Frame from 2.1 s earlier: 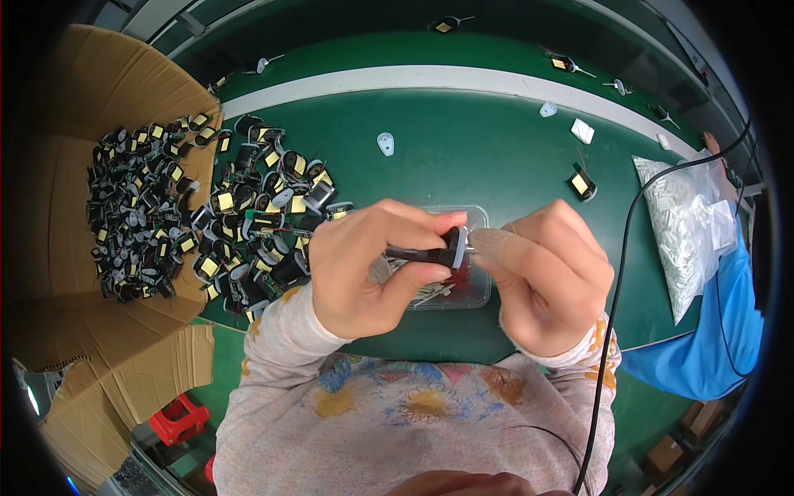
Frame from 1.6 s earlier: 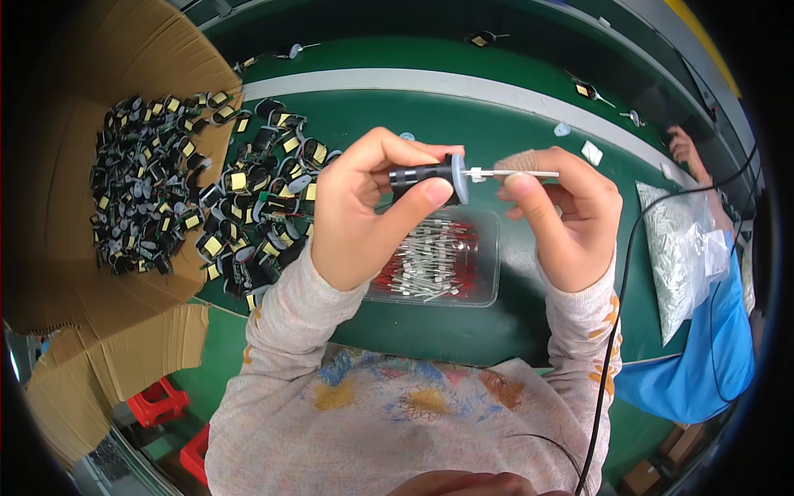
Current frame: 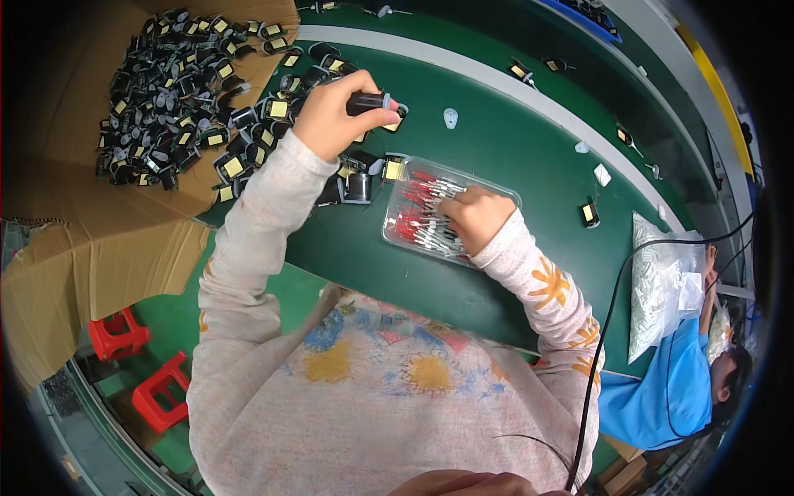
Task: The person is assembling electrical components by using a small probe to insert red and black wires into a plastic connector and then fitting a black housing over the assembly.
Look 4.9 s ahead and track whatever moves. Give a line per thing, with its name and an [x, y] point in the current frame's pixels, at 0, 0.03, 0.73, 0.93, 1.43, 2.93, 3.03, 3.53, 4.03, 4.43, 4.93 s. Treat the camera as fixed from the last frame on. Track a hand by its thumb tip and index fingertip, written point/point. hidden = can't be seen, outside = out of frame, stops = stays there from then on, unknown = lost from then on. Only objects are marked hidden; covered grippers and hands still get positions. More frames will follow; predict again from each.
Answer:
black housing with grey cap: [368, 104] [367, 106] [466, 200] [482, 192] [501, 170] [498, 184] [498, 184] [489, 180] [490, 183] [480, 148] [479, 71]
metal probe with red wires: hidden hidden [542, 203] [559, 189] [600, 217] [562, 215] [560, 215] [547, 195] [531, 184] [515, 154] [509, 78]
left hand: [385, 124]/[371, 108] [387, 124]/[373, 109] [468, 251]/[496, 209] [489, 243]/[511, 201] [497, 193]/[507, 146] [489, 195]/[504, 153] [488, 197]/[505, 154] [496, 200]/[513, 156] [495, 198]/[494, 172] [499, 166]/[484, 137] [431, 68]/[425, 47]
right hand: [462, 219]/[451, 212] [464, 221]/[453, 215] [545, 213]/[552, 182] [531, 201]/[541, 178] [578, 231]/[600, 206] [522, 229]/[567, 217] [519, 229]/[564, 218] [519, 203]/[541, 183] [527, 218]/[536, 178] [519, 161]/[526, 145] [513, 66]/[504, 69]

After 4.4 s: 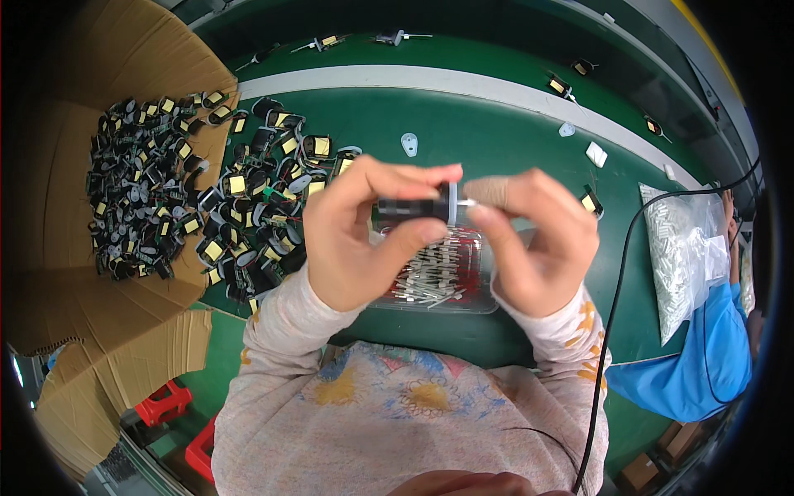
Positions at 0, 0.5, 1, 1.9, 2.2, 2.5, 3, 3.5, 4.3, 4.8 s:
black housing with grey cap: [424, 206] [429, 84] [486, 61] stops
metal probe with red wires: [469, 202] [466, 81] [478, 79] [526, 73] stops
black housing with grey cap: [346, 160] [357, 155] [368, 150] [412, 180] [395, 187] [390, 172] [435, 253] [441, 276] [452, 213] [459, 228]
metal probe with red wires: hidden hidden hidden [463, 255] [492, 223] [510, 198] [498, 233] [513, 249] [572, 272] [537, 287]
left hand: [448, 227]/[421, 196] [366, 107]/[354, 83] [344, 162]/[359, 151] [423, 190]/[419, 168] [405, 178]/[414, 147] [416, 197]/[410, 149] [439, 303]/[458, 257] [445, 327]/[465, 274] [449, 235]/[450, 189] [458, 246]/[453, 205]
right hand: [476, 209]/[477, 191] [462, 68]/[456, 74] [493, 90]/[494, 71] [490, 263]/[485, 248] [519, 228]/[519, 208] [537, 213]/[542, 181] [512, 234]/[524, 192] [508, 250]/[514, 199] [554, 277]/[576, 257] [519, 298]/[539, 271]

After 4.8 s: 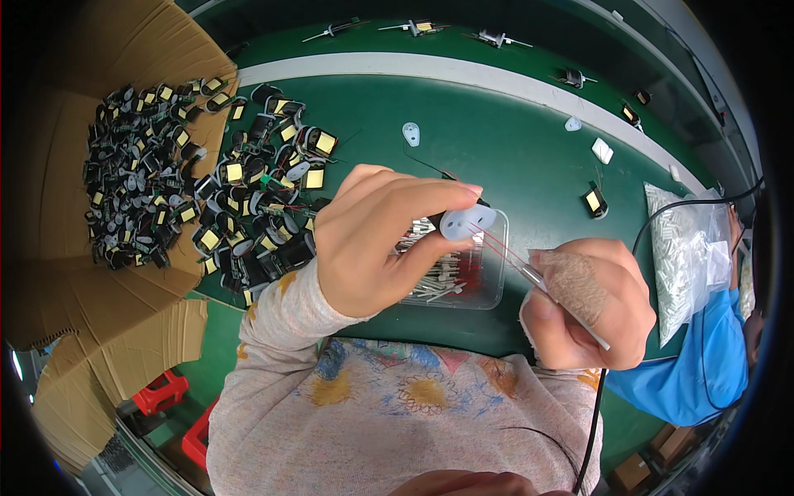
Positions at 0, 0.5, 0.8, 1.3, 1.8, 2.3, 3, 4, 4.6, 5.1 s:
black housing with grey cap: [464, 219] [476, 222] [479, 227] [488, 229] [493, 233] [496, 234] [501, 240] [506, 256] [512, 264] [506, 265]
metal probe with red wires: [543, 285] [540, 292] [539, 290] [526, 286] [520, 281] [547, 282] [538, 289] [535, 296] [561, 303] [553, 306]
left hand: [461, 238]/[457, 194] [452, 237]/[454, 194] [456, 240]/[456, 199] [451, 237]/[465, 200] [450, 239]/[462, 200] [449, 238]/[457, 196] [444, 233]/[451, 198] [444, 241]/[453, 209] [446, 244]/[453, 211] [438, 240]/[450, 215]
right hand: [524, 295]/[547, 269] [518, 301]/[538, 272] [523, 302]/[543, 269] [519, 288]/[534, 276] [518, 286]/[529, 275] [521, 275]/[538, 256] [516, 277]/[534, 266] [514, 293]/[528, 279] [525, 285]/[545, 268] [523, 288]/[545, 276]

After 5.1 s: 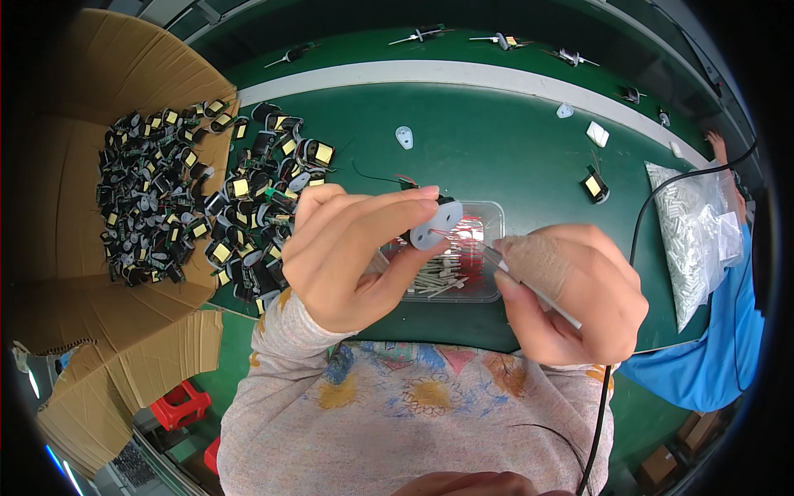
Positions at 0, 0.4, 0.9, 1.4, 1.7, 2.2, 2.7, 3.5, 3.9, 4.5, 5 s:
black housing with grey cap: [432, 223] [431, 219] [438, 223] [417, 250] [416, 247] [346, 210] [388, 48] [419, 29] stops
metal probe with red wires: [507, 269] [486, 273] [471, 267] [475, 256] [461, 250] [427, 205] [412, 43] [442, 38] stops
black housing with grey cap: [320, 153] [320, 153] [320, 153] [320, 153] [320, 153] [320, 153] [320, 153] [327, 144] [333, 143] [440, 241] [435, 196]
metal probe with red wires: hidden hidden hidden hidden hidden hidden hidden hidden [434, 221] [504, 185] [577, 160]
left hand: [425, 232]/[424, 203] [426, 232]/[421, 200] [425, 235]/[421, 202] [454, 270]/[432, 232] [448, 269]/[424, 242] [448, 230]/[418, 198] [309, 131]/[296, 114] [327, 143]/[321, 143] [316, 120]/[337, 134] [449, 287]/[470, 243] [458, 242]/[462, 187]
right hand: [509, 271]/[523, 253] [498, 279]/[512, 267] [480, 285]/[493, 271] [494, 259]/[500, 241] [505, 287]/[491, 238] [478, 215]/[466, 191] [433, 40]/[429, 43] [432, 262]/[420, 253] [439, 230]/[430, 213] [547, 166]/[558, 125] [582, 175]/[591, 153]

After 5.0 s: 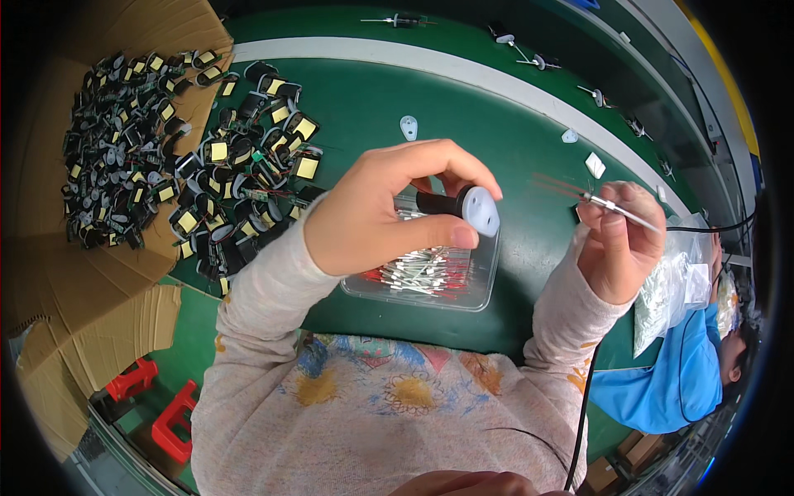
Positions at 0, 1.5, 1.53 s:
black housing with grey cap: [459, 207] [475, 224] [474, 224]
metal probe with red wires: [600, 202] [534, 287] [532, 286]
left hand: [474, 260]/[486, 202] [458, 242]/[475, 196] [459, 243]/[475, 196]
right hand: [604, 218]/[613, 198] [523, 289]/[555, 281] [522, 290]/[555, 281]

